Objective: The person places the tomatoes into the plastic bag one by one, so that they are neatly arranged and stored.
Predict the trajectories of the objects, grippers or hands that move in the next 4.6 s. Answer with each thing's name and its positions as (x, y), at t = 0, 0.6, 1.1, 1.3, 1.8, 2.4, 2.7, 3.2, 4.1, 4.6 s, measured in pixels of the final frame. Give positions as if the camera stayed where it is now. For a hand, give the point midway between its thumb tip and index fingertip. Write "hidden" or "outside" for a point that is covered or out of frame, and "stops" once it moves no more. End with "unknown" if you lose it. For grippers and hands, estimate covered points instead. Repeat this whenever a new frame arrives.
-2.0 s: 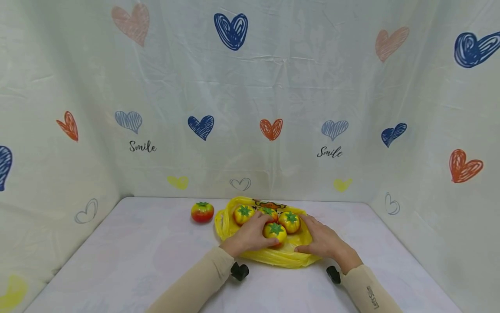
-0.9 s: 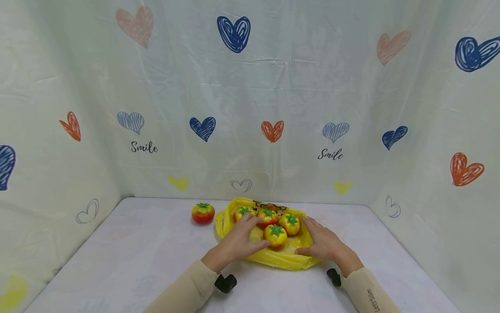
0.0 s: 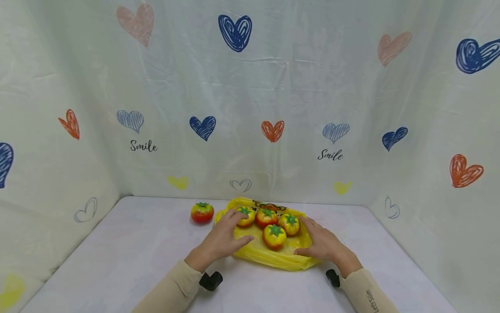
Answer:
left hand: (248, 230) (239, 224) (224, 219) (220, 218) (209, 213) (205, 209) (203, 208) (203, 208) (202, 215) (202, 216)

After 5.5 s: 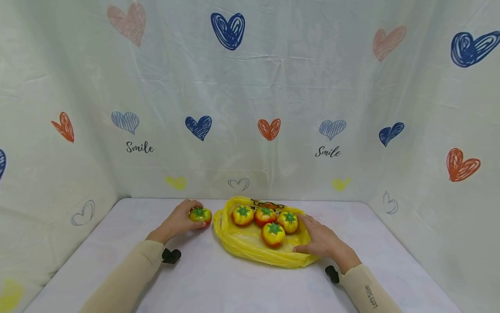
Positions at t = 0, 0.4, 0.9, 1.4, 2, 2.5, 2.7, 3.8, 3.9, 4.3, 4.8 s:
red and yellow tomato: (200, 217) (202, 220) (202, 224) (202, 223) (202, 218) (211, 217) (214, 218) (240, 221) (241, 222) (247, 224) (248, 226)
left hand: (200, 218) (202, 220) (202, 224) (202, 224) (203, 218) (211, 218) (215, 219) (242, 223) (243, 223) (249, 225) (250, 228)

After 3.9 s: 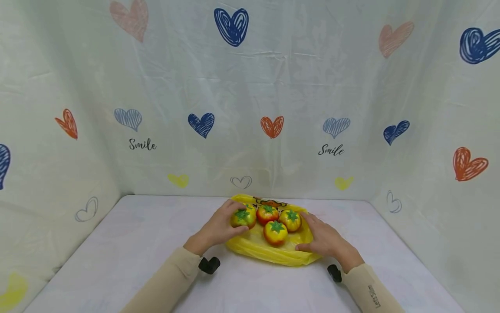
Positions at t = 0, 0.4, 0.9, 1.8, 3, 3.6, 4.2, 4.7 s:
red and yellow tomato: (243, 220) (250, 222) (251, 224) (253, 229) stops
left hand: (245, 221) (251, 223) (252, 225) (255, 230) (254, 231) (254, 230) (252, 229) (246, 230)

